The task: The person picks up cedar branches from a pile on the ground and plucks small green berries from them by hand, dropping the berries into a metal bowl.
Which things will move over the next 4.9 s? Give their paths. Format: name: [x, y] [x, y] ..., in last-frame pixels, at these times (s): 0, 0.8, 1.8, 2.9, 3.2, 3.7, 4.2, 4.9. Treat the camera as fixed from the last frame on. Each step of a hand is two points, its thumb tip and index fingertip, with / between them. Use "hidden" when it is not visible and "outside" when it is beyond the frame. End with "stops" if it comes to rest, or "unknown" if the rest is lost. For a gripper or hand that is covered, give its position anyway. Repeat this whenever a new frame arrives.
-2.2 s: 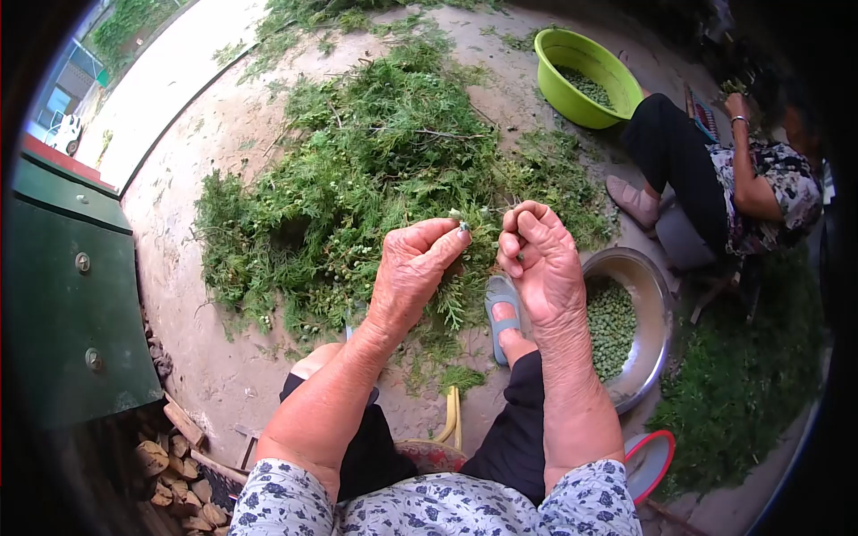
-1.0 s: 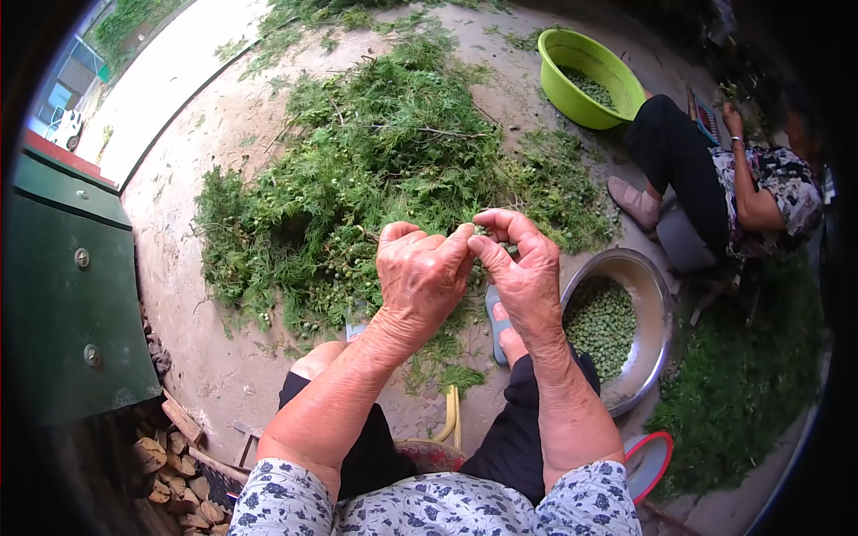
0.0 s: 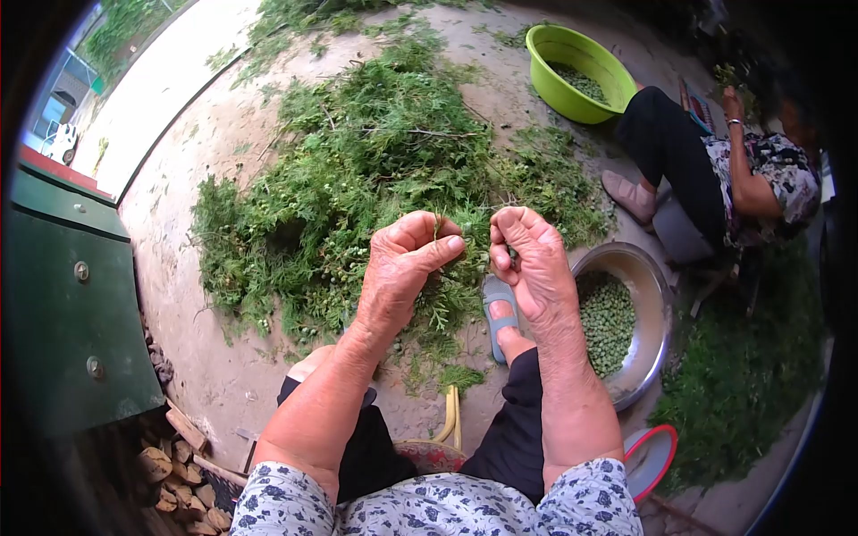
small cedar sprig: [445, 261] [442, 272] [432, 265] [443, 267] [407, 261] [353, 248] [374, 248] [422, 248]
handful of green cedar berries: [512, 251] [512, 240] [485, 275] [514, 245] [522, 236] [483, 271] [462, 270] [484, 249]
left hand: [462, 241]/[458, 234] [455, 230]/[453, 236] [434, 217]/[433, 219] [456, 248]/[453, 248] [401, 206]/[407, 210] [334, 186]/[342, 192] [358, 191]/[370, 193] [444, 237]/[442, 228]
right hand: [514, 210]/[501, 213] [518, 206]/[506, 210] [473, 235]/[468, 237] [477, 234]/[471, 232] [539, 211]/[525, 208] [478, 232]/[467, 235] [450, 231]/[446, 235] [487, 221]/[477, 222]

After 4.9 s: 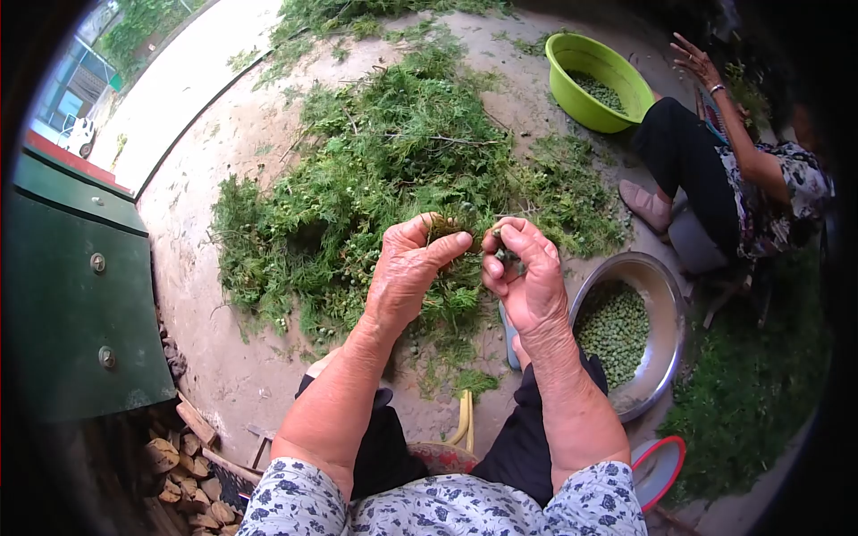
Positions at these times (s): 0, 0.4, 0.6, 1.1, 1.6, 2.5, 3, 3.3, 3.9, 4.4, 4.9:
small cedar sprig: [446, 252] [448, 253] [448, 250] [448, 250] [454, 251] [400, 268] [397, 274] [470, 302] [512, 209] [486, 244] [434, 281]
handful of green cedar berries: [507, 255] [501, 263] [499, 270] [500, 267] hidden hidden hidden hidden hidden hidden hidden
left hand: [468, 242]/[467, 233] [461, 230]/[463, 225] [466, 238]/[469, 233] [466, 238]/[465, 243] [475, 242]/[472, 243] [408, 224]/[426, 230] [394, 251]/[415, 255] [481, 362]/[486, 347] [505, 356]/[521, 313] [454, 270]/[449, 259] [414, 274]/[412, 265]
right hand: [510, 227]/[501, 228] [499, 224]/[484, 222] [487, 231]/[476, 226] [494, 232]/[491, 232] [488, 235]/[486, 235] [659, 311]/[661, 314] [533, 234]/[516, 240] [480, 253]/[490, 236] [529, 228]/[528, 209] [513, 216]/[511, 190] [453, 286]/[451, 256]

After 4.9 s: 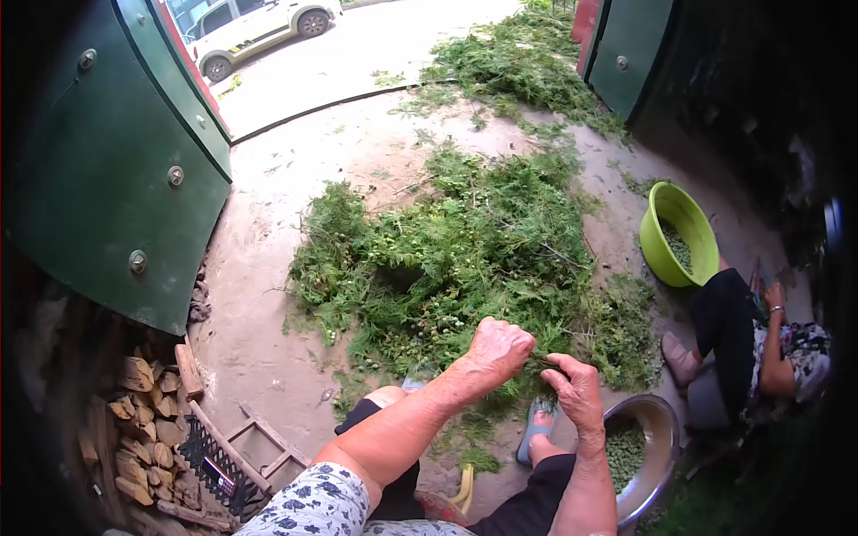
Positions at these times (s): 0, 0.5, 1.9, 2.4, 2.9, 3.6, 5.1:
small cedar sprig: [530, 368] [499, 449] hidden hidden hidden hidden hidden
large berry-laden cedar branch: hidden hidden [464, 338] [494, 350] [498, 354] [557, 336] [535, 441]
left hand: [516, 358]/[516, 350] [485, 274]/[481, 256] [391, 232]/[396, 232] [387, 232]/[392, 230] unknown
right hand: [544, 378]/[550, 355] [509, 428]/[512, 424] [484, 373]/[486, 377] [555, 373]/[556, 373] [513, 362]/[517, 348] [560, 353]/[564, 365] [602, 462]/[607, 453]

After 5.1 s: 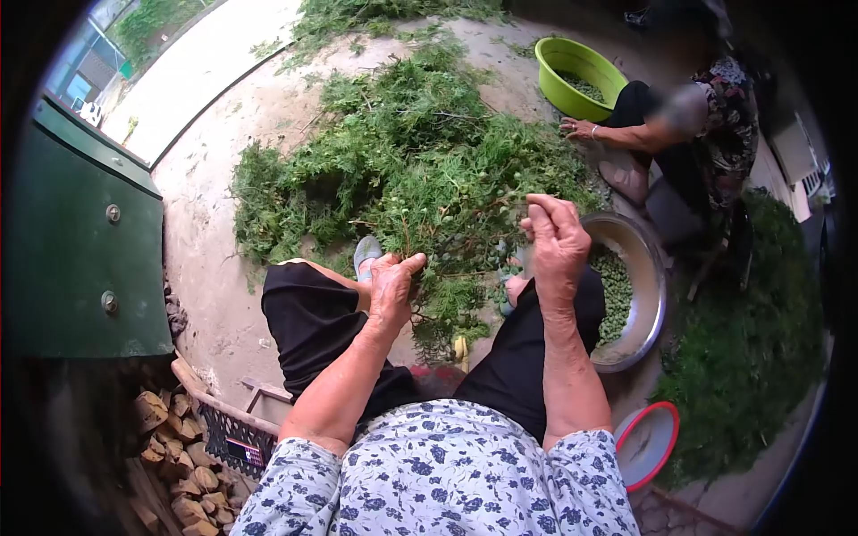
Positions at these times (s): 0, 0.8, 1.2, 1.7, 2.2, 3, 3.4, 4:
large berry-laden cedar branch: [463, 228] [461, 145] [441, 146] [431, 170] [499, 216] [492, 207] [483, 209] [479, 213]
left hand: [424, 255]/[415, 263] [425, 207]/[439, 204] [414, 221]/[438, 217] [437, 240]/[456, 236] [420, 257]/[424, 253] [436, 246]/[437, 239] [432, 243]/[432, 246] [437, 248]/[439, 249]
right hand: [529, 210]/[529, 201] [518, 276]/[516, 276] [444, 324]/[448, 298] [458, 301]/[452, 287] [504, 300]/[498, 285] [505, 302]/[500, 284] [499, 304]/[493, 288] [495, 306]/[494, 293]

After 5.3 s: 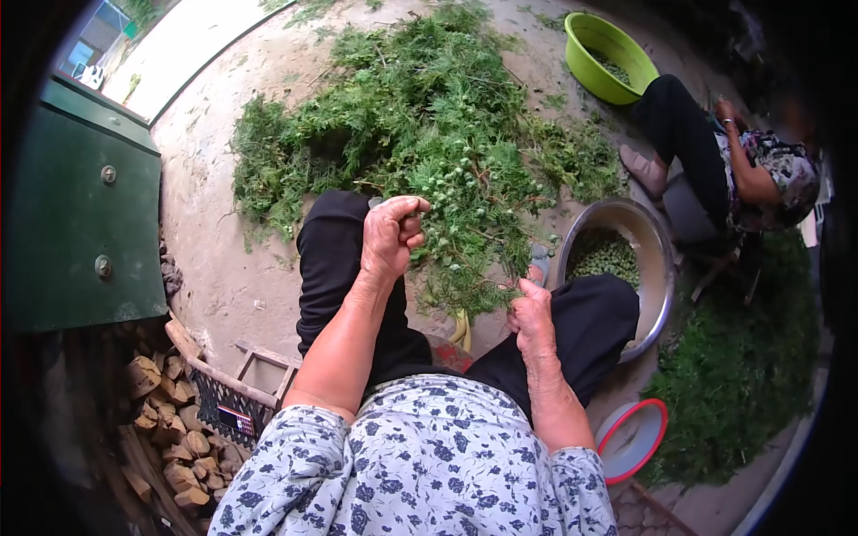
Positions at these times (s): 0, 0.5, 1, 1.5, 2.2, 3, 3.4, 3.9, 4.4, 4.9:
large berry-laden cedar branch: [466, 198] [508, 183] [499, 187] [500, 184] [500, 191] [502, 184] [617, 146] [690, 157] [678, 160] [681, 166]
handful of green cedar berries: [404, 228] [442, 246] hidden hidden [428, 241] [426, 224] [428, 232] [429, 241] [442, 246] [439, 242]
left hand: [411, 201]/[421, 207] [453, 218]/[454, 229] [472, 230]/[469, 240] [463, 242]/[450, 244] [439, 217]/[437, 217] [423, 201]/[428, 203] [430, 206]/[432, 216] [429, 210]/[433, 227] [440, 213]/[448, 224] [441, 214]/[446, 226]
right hand: [510, 300]/[512, 295] [521, 287]/[520, 273] [514, 294]/[519, 287] [514, 290]/[515, 281] [524, 293]/[517, 274] [522, 294]/[517, 279] [567, 248]/[571, 240] [658, 243]/[659, 243] [645, 216]/[638, 226] [651, 225]/[649, 229]

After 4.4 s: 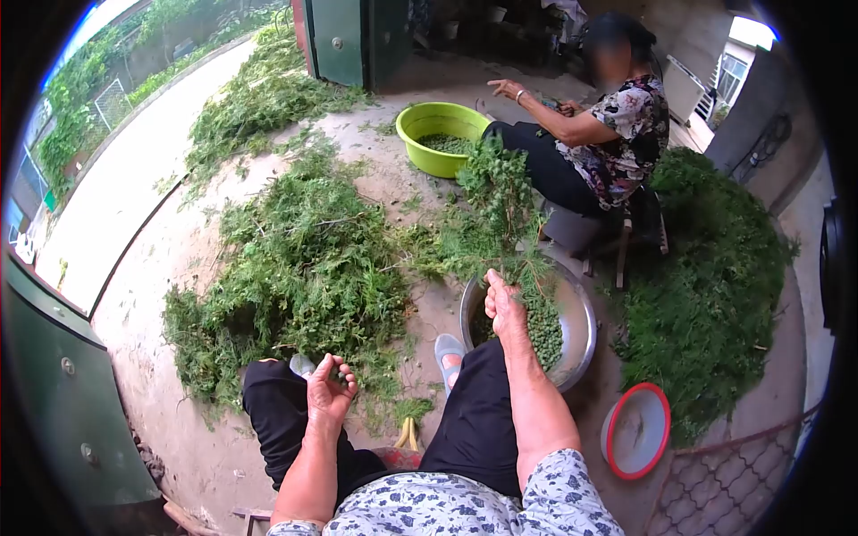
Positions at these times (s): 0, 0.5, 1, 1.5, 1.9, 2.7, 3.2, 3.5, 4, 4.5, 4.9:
large berry-laden cedar branch: [496, 208] [502, 210] [530, 194] [530, 192] [530, 198] [528, 214] [503, 195] [510, 171] [507, 169] [491, 141] [479, 149]
right hand: [490, 271]/[489, 282] [502, 274]/[500, 279] [511, 275]/[511, 276] [512, 282]/[514, 279] [524, 271]/[517, 280] [512, 279]/[520, 282] [498, 262]/[495, 272] [497, 260]/[488, 266] [494, 256]/[481, 264] [486, 250]/[469, 258] [481, 260]/[457, 270]

